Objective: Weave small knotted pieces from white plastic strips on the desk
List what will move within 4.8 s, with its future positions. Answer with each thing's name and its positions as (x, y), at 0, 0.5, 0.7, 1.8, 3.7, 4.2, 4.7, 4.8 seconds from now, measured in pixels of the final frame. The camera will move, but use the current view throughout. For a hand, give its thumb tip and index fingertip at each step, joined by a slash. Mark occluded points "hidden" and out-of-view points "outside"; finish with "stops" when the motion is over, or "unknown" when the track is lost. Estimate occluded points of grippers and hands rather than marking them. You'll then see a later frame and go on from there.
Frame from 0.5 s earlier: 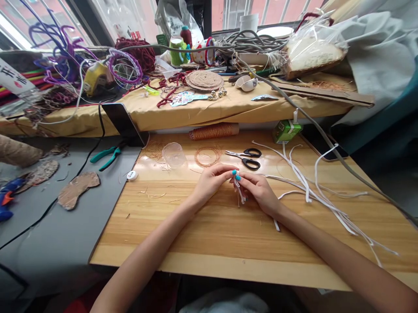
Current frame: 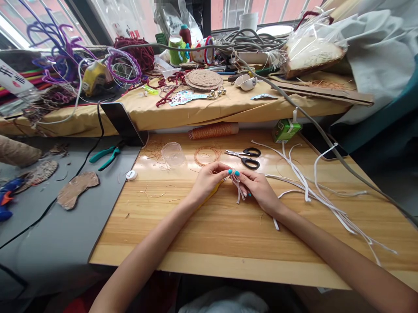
short white plastic strips: (238, 186) (239, 187) (241, 188) (238, 187) (240, 179) (241, 179) (241, 176) (243, 175)
right hand: (236, 173)/(233, 182) (234, 176)/(232, 185) (235, 175)/(236, 188) (231, 180)/(228, 188) (237, 174)/(233, 179) (238, 174)/(233, 180) (240, 172)/(235, 177) (240, 171)/(236, 177)

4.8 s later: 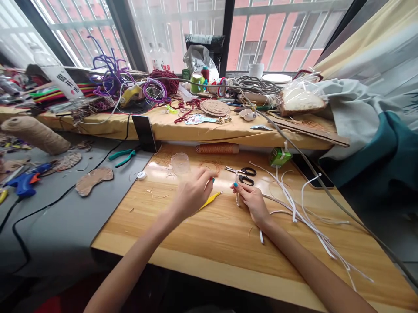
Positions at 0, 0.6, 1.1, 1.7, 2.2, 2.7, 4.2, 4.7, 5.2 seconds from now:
short white plastic strips: (237, 189) (236, 189) (236, 189) (235, 190) (235, 192) (236, 191) (232, 205) (234, 198) (236, 205)
thin copper wire piece: hidden (212, 170) (210, 157) (208, 150) (218, 111) hidden (227, 195) (223, 187) (226, 196)
left hand: (208, 185)/(216, 180) (209, 170)/(211, 171) (204, 162)/(207, 160) (203, 143)/(206, 142) (215, 96)/(215, 96) (210, 49)/(212, 52) (229, 179)/(233, 181) (222, 174)/(228, 170) (231, 190)/(240, 186)
right hand: (235, 184)/(231, 189) (234, 185)/(231, 191) (234, 184)/(231, 190) (233, 185)/(230, 192) (233, 186)/(232, 195) (233, 186)/(231, 194) (230, 201)/(229, 213) (232, 192)/(227, 199) (230, 194)/(225, 203)

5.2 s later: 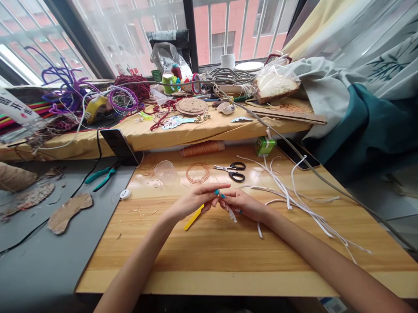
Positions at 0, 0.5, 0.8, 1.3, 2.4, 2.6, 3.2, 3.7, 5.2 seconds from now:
short white plastic strips: (228, 207) (229, 206) (228, 203) (218, 189) (224, 188) (224, 188) (226, 193) (224, 187) (221, 193)
left hand: (220, 193)/(229, 185) (220, 192)/(226, 191) (220, 190)/(221, 192) (220, 188)/(219, 190) (220, 191)/(224, 187) (219, 190)/(224, 184) (219, 196)/(223, 191) (219, 192)/(222, 184) (216, 195)/(216, 196)
right hand: (221, 196)/(217, 207) (221, 195)/(221, 206) (221, 194)/(221, 204) (220, 192)/(216, 199) (227, 183)/(228, 195) (226, 183)/(230, 195) (224, 188)/(234, 200) (226, 182)/(232, 194) (223, 191)/(229, 204)

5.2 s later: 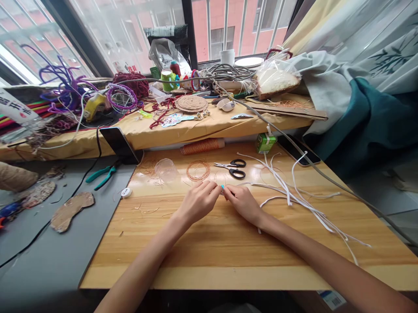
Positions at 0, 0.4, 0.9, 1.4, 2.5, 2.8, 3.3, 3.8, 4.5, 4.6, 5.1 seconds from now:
short white plastic strips: (221, 190) (224, 188) (227, 186) (227, 189) (225, 186) (227, 185) (225, 190) (221, 189) (224, 190) (225, 190) (228, 184)
right hand: (223, 188)/(229, 201) (227, 182)/(229, 195) (230, 178)/(231, 189) (226, 181)/(233, 190) (229, 180)/(230, 190) (230, 178)/(232, 188) (225, 185)/(233, 195) (223, 190)/(229, 199) (225, 186)/(228, 197) (226, 184)/(229, 195) (231, 177)/(231, 187)

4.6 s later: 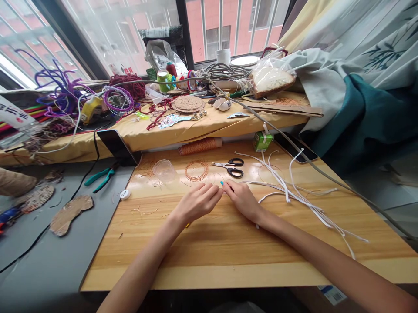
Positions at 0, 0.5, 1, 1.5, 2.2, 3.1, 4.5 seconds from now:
short white plastic strips: (223, 189) (225, 183) (222, 190) (220, 191) (224, 184) (224, 188) (231, 192)
right hand: (224, 183)/(227, 194) (228, 176)/(229, 186) (223, 184)/(230, 193) (221, 188)/(225, 199) (227, 177)/(229, 187) (225, 182)/(230, 191) (230, 174)/(228, 179)

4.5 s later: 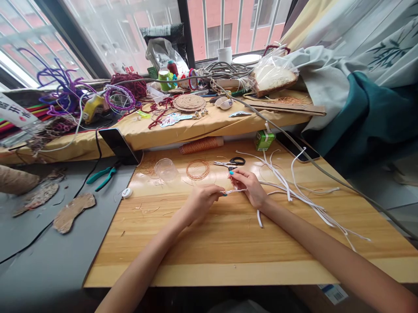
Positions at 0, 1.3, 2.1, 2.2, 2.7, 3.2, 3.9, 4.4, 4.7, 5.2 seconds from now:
short white plastic strips: (233, 191) (234, 200) (218, 177) (218, 178) (229, 196) (230, 198) (220, 188) (225, 191) stops
thin copper wire piece: (228, 184) (227, 189) (217, 185) (217, 186) (225, 190) (221, 181) hidden hidden hidden hidden
left hand: (221, 191)/(224, 193) (218, 194)/(225, 198) (210, 180)/(212, 183) (210, 181)/(213, 181) (217, 193)/(221, 192) (219, 196)/(227, 191) (216, 183)/(219, 185) (215, 185)/(220, 186) (214, 185)/(218, 186) (216, 188)/(219, 188)
right hand: (232, 173)/(230, 177) (228, 179)/(226, 184) (224, 192)/(225, 198) (224, 195)/(224, 200) (227, 184)/(226, 190) (222, 186)/(225, 194) (224, 188)/(216, 186) (223, 187)/(221, 192) (221, 187)/(220, 194) (222, 186)/(216, 186)

